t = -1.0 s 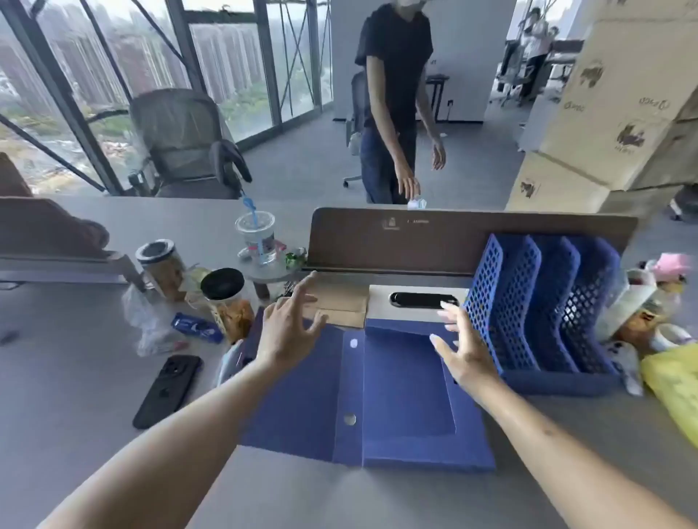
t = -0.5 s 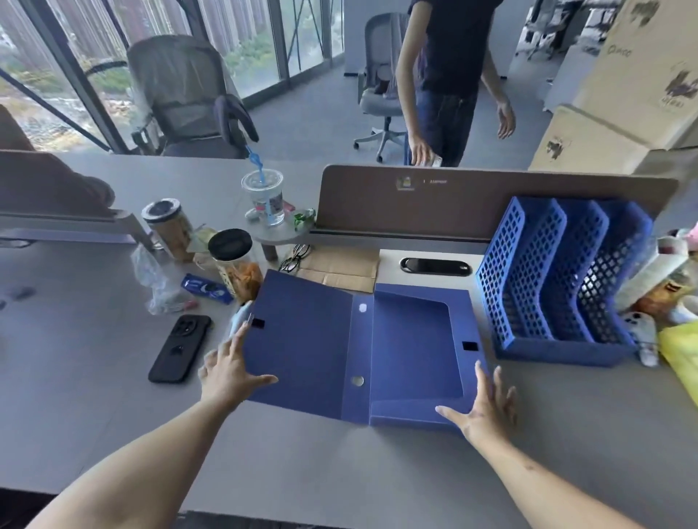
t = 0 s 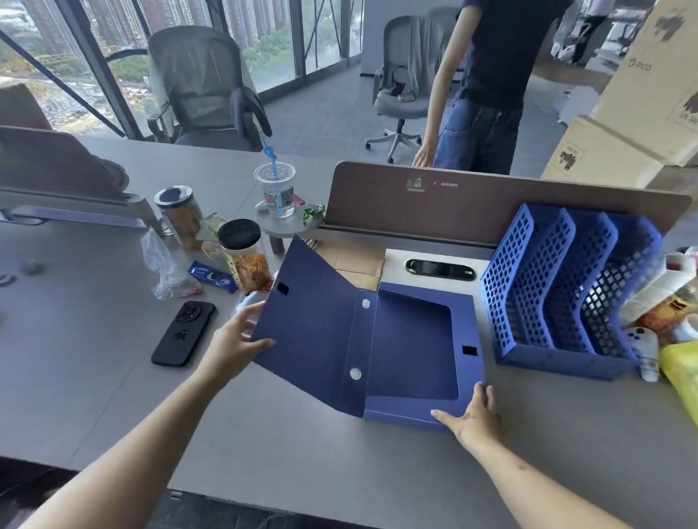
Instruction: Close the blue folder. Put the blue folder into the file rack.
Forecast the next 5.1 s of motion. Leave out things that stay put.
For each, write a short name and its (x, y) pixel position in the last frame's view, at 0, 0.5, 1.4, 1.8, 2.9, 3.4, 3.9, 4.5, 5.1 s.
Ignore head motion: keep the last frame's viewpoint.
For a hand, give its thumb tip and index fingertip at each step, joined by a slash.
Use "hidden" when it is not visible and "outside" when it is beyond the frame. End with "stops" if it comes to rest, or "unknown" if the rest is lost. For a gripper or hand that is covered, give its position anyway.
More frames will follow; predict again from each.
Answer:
blue box folder: (376, 347) (422, 352) (435, 350) (440, 351) (444, 347) (489, 279) (619, 295) (649, 257) (615, 234)
left hand: (272, 344)/(268, 306) (383, 322)/(386, 298) (431, 368)/(374, 331) (440, 370)/(382, 331) (445, 367)/(394, 319) (467, 317)/(425, 247) (574, 328)/(523, 250) (650, 242)/(597, 188) (593, 278)/(586, 197)
right hand: (432, 409)/(482, 382) (413, 315)/(421, 289) (465, 406)/(485, 377) (467, 411)/(488, 384) (475, 379)/(497, 354) (539, 292)/(555, 280) (638, 307)/(681, 296) (629, 269)/(685, 259) (559, 304)/(595, 296)

